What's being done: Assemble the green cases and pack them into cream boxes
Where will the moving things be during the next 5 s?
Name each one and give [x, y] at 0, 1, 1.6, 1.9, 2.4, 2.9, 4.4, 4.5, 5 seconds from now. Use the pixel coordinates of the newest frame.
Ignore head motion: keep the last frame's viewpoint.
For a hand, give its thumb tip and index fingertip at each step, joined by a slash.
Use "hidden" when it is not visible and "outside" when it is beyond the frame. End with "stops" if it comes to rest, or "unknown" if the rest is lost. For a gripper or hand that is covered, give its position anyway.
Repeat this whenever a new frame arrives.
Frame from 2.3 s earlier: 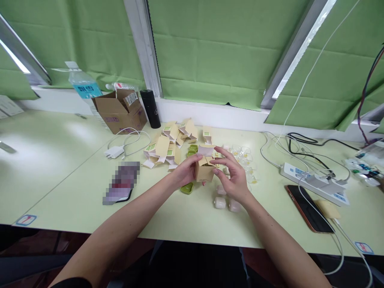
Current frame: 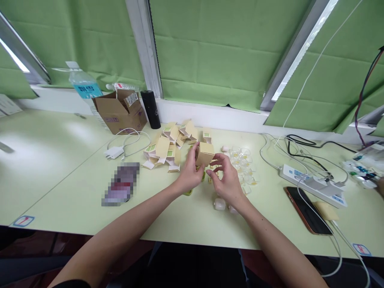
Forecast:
cream cardboard box: [206, 154] [230, 135] [234, 137] stops
green case lid: [188, 193] [188, 193] [188, 193] [188, 193] [188, 193] [188, 189] [203, 154] [202, 152] [207, 155]
small yellow loop: hidden [210, 179] [210, 179] [210, 179] [210, 179] [210, 179] [212, 171] [220, 164] [220, 159]
left hand: [207, 165]/[200, 142] [201, 161]/[203, 147] [200, 160]/[205, 153] [198, 159]/[203, 151] [197, 162]/[199, 160] [183, 191]/[190, 183] [207, 162]/[201, 147] [205, 159]/[202, 145] [204, 158]/[207, 149]
right hand: [208, 170]/[211, 157] [226, 139]/[231, 133] [235, 141]/[236, 135] [245, 139]/[245, 132] [228, 167]/[226, 171] [228, 170]/[225, 173] [220, 173]/[215, 171] [222, 166]/[219, 163] [222, 157]/[223, 155]

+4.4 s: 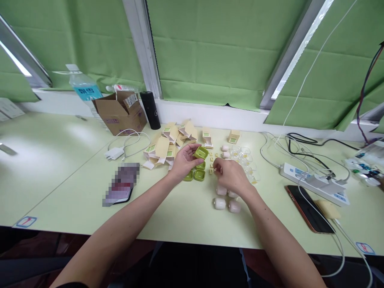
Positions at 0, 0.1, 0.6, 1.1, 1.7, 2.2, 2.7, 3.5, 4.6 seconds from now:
green case lid: [202, 153] [201, 152] [206, 155] [208, 158] [211, 162] [212, 164] [210, 159] [211, 161] [212, 163]
small yellow loop: [212, 170] [219, 163] [219, 158] [218, 158] hidden hidden [212, 159] [205, 159] hidden
left hand: [206, 161]/[200, 147] [204, 158]/[202, 145] [203, 157]/[206, 148] [206, 160]/[210, 151] [210, 165]/[214, 155] [211, 167]/[215, 156] [208, 162]/[210, 152] [210, 158]/[206, 161] [207, 161]/[213, 158]
right hand: [220, 172]/[215, 171] [222, 165]/[218, 162] [221, 156]/[222, 154] [217, 161]/[215, 158] [217, 161]/[213, 162] [217, 161]/[213, 165] [220, 162]/[214, 160] [211, 165]/[211, 154] [212, 166]/[206, 162]

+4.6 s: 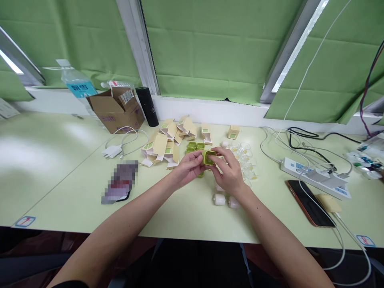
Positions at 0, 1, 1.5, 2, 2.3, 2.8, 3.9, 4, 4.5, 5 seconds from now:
green case lid: [210, 158] [209, 158] [202, 149] [200, 148] [200, 147] [200, 149] [206, 154] stops
white rounded cylinder insert: [219, 199] [219, 199] [219, 199] [217, 199] [217, 199] [215, 148] [212, 155] stops
left hand: [206, 157]/[212, 154] [205, 158]/[212, 154] [199, 149]/[203, 150] [196, 147]/[201, 147] [196, 147]/[200, 147] [198, 147]/[201, 147] [209, 157]/[206, 149] stops
right hand: [211, 163]/[205, 159] [211, 162]/[206, 162] [217, 160]/[219, 154] [218, 206]/[220, 198] [222, 201]/[220, 199] [211, 150]/[215, 146] [213, 151]/[211, 153] stops

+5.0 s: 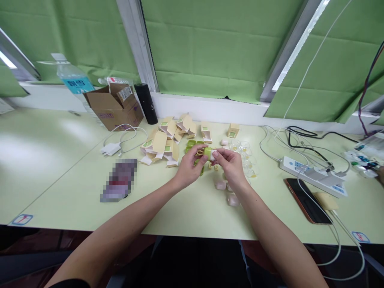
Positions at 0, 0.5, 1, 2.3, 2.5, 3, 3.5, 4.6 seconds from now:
white rounded cylinder insert: [214, 154] [209, 156] [204, 154] [204, 155] [204, 155] [204, 154] [204, 155] [209, 153]
left hand: [208, 155]/[209, 147] [209, 160]/[208, 144] [209, 158]/[210, 154] [210, 158]/[208, 155] [210, 158]/[208, 155] [209, 160]/[207, 146] [210, 157]/[208, 152] [204, 151]/[210, 151]
right hand: [212, 151]/[211, 153] [208, 152]/[207, 155] [210, 160]/[205, 151] [208, 161]/[200, 148] [209, 161]/[200, 149] [210, 160]/[202, 147] [210, 161]/[204, 148] [213, 157]/[208, 147]

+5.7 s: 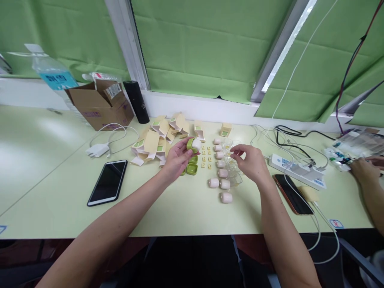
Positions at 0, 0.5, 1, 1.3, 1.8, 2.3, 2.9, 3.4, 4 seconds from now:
green case lid: [191, 145] [193, 146] [192, 145] [186, 141] [196, 148] [200, 151] [204, 148] [204, 150] [204, 152]
white rounded cylinder insert: [196, 145] [198, 146] [197, 146] [192, 141] [202, 150] [205, 153] [205, 153] [204, 156] [204, 158]
clear plastic case body: [235, 180] [239, 181] [224, 145] [214, 145] [210, 152] [209, 154] [206, 156] [204, 158] [204, 159]
left hand: [195, 151]/[193, 138] [197, 152]/[195, 140] [196, 152]/[194, 139] [192, 148]/[189, 135] [198, 154]/[199, 140] [200, 158]/[203, 142] [202, 159]/[197, 144] [203, 160]/[200, 147] [202, 160]/[201, 148]
right hand: [234, 156]/[230, 154] [240, 182]/[236, 186] [230, 149]/[232, 151] [213, 149]/[217, 139] [208, 153]/[207, 148] [208, 154]/[206, 149] [207, 153]/[210, 141] [204, 156]/[208, 146] [204, 158]/[208, 150]

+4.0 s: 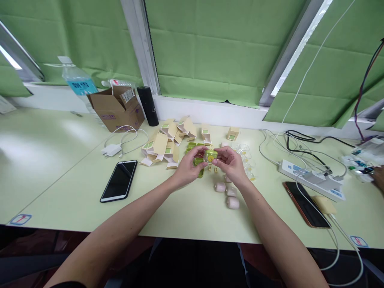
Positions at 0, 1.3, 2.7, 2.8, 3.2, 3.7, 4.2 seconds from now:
green case lid: [211, 155] [202, 186] stops
small yellow loop: [211, 150] [202, 183] stops
white rounded cylinder insert: [211, 161] [202, 192] stops
clear plastic case body: [211, 162] [202, 193] stops
cream cardboard box: [206, 134] [206, 134] [206, 117] [198, 123] [192, 135] [206, 145] [207, 147]
left hand: [209, 162]/[208, 151] [196, 150]/[195, 147] [195, 145]/[190, 140] [195, 145]/[188, 137] [195, 146]/[185, 140] [200, 153]/[204, 146] [207, 159]/[207, 146]
right hand: [211, 161]/[215, 153] [209, 199]/[199, 184] [211, 144]/[217, 124] [207, 152]/[213, 129] [210, 166]/[205, 151] [214, 162]/[209, 149] [213, 160]/[211, 150]

